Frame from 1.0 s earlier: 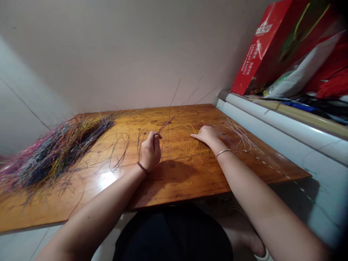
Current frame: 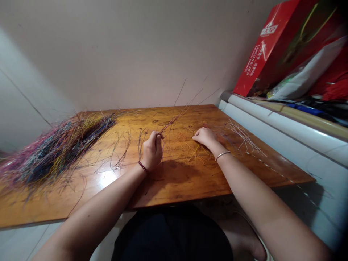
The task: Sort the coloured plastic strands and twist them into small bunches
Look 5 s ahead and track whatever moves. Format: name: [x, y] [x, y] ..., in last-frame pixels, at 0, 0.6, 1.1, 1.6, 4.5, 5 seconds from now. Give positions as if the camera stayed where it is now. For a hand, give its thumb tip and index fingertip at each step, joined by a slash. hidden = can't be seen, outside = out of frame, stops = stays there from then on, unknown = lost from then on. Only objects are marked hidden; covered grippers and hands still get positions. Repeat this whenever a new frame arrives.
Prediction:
right hand: [194, 139]/[195, 139] [205, 131]/[206, 131] unknown

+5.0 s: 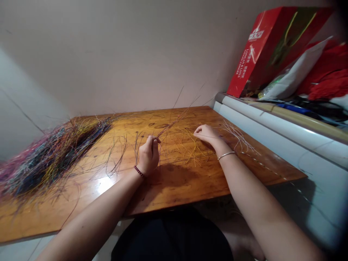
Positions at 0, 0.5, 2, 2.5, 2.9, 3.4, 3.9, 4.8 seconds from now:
small bunch of coloured plastic strands: [161, 132] [161, 132] [161, 133] [161, 133] [158, 130] [154, 128] [142, 120] [151, 122]
left hand: [156, 141]/[160, 144] [156, 141]/[160, 144] [156, 141]/[160, 144] [157, 142]/[161, 144] [154, 139]/[158, 142] [151, 137]/[156, 140] [139, 135]/[146, 138] [147, 137]/[153, 140]
right hand: [196, 136]/[196, 136] [194, 141]/[193, 140] [211, 122]/[210, 125] unknown

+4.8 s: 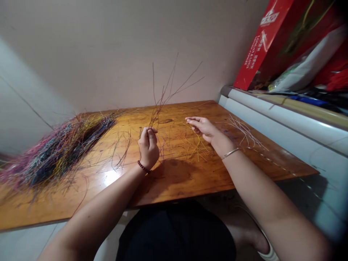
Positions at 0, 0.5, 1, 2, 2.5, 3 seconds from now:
small bunch of coloured plastic strands: [154, 116] [153, 117] [144, 115] [149, 115] [149, 116] [158, 122]
left hand: [150, 131]/[156, 135] [149, 131]/[155, 134] [142, 128]/[149, 132] [146, 129]/[152, 132] [147, 130]/[153, 133] [156, 133]/[161, 137]
right hand: [187, 122]/[185, 120] [184, 125]/[182, 127] [213, 109]/[212, 109] [205, 124]/[205, 124] [201, 118]/[201, 120] [176, 129]/[171, 123]

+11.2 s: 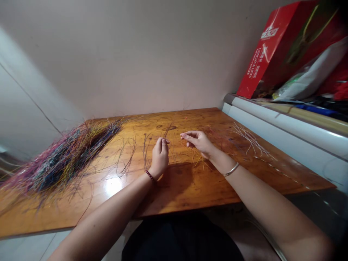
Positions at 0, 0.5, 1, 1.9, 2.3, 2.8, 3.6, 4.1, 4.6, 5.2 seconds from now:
small bunch of coloured plastic strands: [166, 133] [177, 139] [152, 129] [167, 132] [153, 129] [153, 128] [163, 132] [173, 137] [157, 131] [169, 134]
left hand: [166, 140]/[169, 145] [175, 145]/[177, 149] [151, 137]/[157, 141] [167, 139]/[170, 143] [156, 137]/[159, 142] [154, 138]/[158, 143] [164, 138]/[164, 146] [173, 142]/[172, 149] [159, 136]/[160, 143] [170, 140]/[169, 146]
right hand: [182, 135]/[180, 136] [184, 133]/[182, 135] [190, 128]/[188, 130] [183, 135]/[181, 135] [184, 135]/[181, 136] [194, 123]/[194, 126] [177, 124]/[177, 124] [185, 120]/[184, 121] [189, 121]/[190, 124] [183, 121]/[183, 126]

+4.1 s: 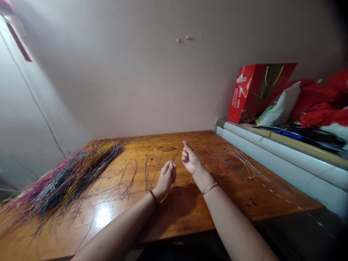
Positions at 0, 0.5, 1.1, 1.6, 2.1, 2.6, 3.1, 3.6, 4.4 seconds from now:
small bunch of coloured plastic strands: [175, 157] [161, 152] [171, 155] [175, 157] [173, 157] [175, 159] [178, 161] [179, 162] [167, 154]
left hand: [175, 162]/[174, 169] [163, 157]/[163, 163] [172, 161]/[172, 166] [175, 162]/[175, 167] [172, 160]/[171, 166] [176, 164]/[175, 168] [178, 166]/[178, 171] [177, 165]/[176, 169] [168, 160]/[164, 164]
right hand: [185, 143]/[183, 144] [188, 143]/[189, 146] [183, 144]/[183, 148] [176, 155]/[170, 152] [172, 156]/[171, 155] [176, 150]/[176, 149] [179, 147]/[176, 148] [201, 138]/[200, 146] [175, 154]/[172, 148]

